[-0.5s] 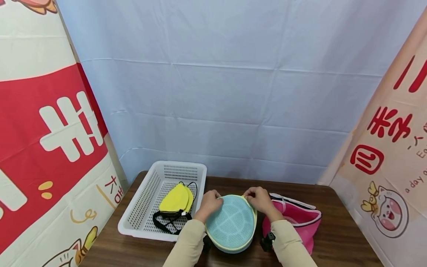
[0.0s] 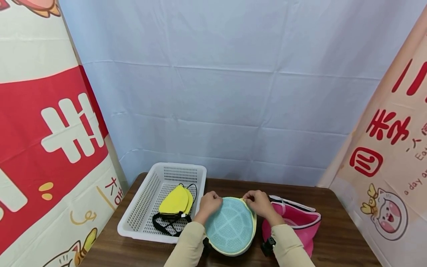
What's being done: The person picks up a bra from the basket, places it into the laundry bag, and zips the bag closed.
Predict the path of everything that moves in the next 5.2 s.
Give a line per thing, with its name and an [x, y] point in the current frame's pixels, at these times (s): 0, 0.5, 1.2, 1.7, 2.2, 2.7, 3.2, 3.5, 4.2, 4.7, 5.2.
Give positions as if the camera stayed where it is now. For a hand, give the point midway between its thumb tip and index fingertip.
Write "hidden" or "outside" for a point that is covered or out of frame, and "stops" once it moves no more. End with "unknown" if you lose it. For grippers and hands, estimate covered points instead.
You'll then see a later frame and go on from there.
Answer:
light blue mesh laundry bag: [231, 225] [232, 225] [232, 225] [233, 225] [234, 224] [234, 223] [233, 221] [234, 219] stops
left hand: [224, 200] [222, 198] [223, 199] [223, 198] [222, 198] [220, 196] [216, 196] [215, 195] [217, 201] [222, 200] [232, 191]
right hand: [249, 199] [251, 201] [254, 203] [257, 205] [260, 206] [264, 207] [266, 209] [267, 210] [269, 211] [270, 209] [266, 205]

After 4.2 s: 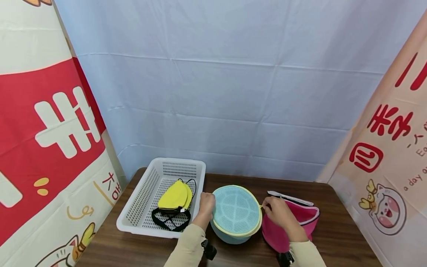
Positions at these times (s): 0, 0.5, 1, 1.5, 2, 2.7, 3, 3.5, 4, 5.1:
left hand: [217, 197] [221, 196] [231, 187] [227, 193] [224, 193] [223, 194] [223, 193] [217, 191] stops
right hand: [269, 207] [270, 205] [265, 201] [261, 200] [261, 202] [263, 203] [263, 202] [265, 204] stops

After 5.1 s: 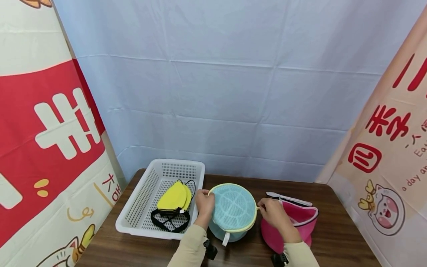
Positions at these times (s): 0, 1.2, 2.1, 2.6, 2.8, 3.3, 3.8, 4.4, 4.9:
left hand: [215, 193] [217, 187] [225, 182] [225, 187] [225, 188] [221, 188] [217, 189] [214, 190] [213, 190]

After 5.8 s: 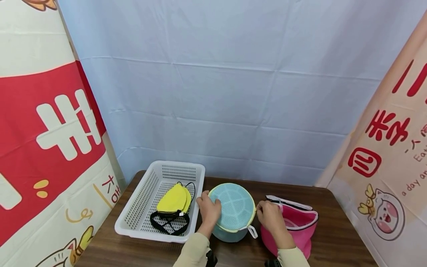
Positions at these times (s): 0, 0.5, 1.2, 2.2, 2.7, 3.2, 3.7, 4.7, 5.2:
left hand: [218, 194] [220, 192] [226, 187] [226, 191] [224, 192] [221, 191] [217, 189] stops

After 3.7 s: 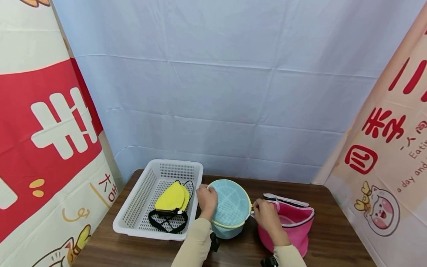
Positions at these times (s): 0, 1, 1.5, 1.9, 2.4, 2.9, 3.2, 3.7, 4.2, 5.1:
left hand: [215, 187] [213, 187] [215, 186] [215, 188] [209, 189] [200, 191] [195, 193] [184, 195] [172, 199] [169, 189]
right hand: [260, 207] [257, 208] [256, 207] [258, 206] [268, 206] [282, 205] [291, 206] [301, 209] [310, 218] [311, 223]

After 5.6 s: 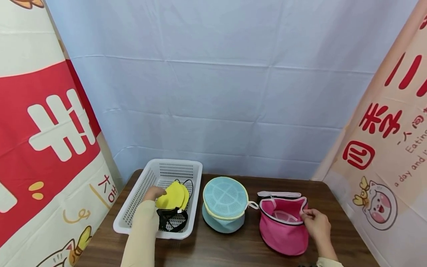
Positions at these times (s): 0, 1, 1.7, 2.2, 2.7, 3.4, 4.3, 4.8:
yellow bra with black straps: [172, 200] [172, 200] [175, 200] [175, 200] [175, 196] [175, 190] [174, 183] [184, 177]

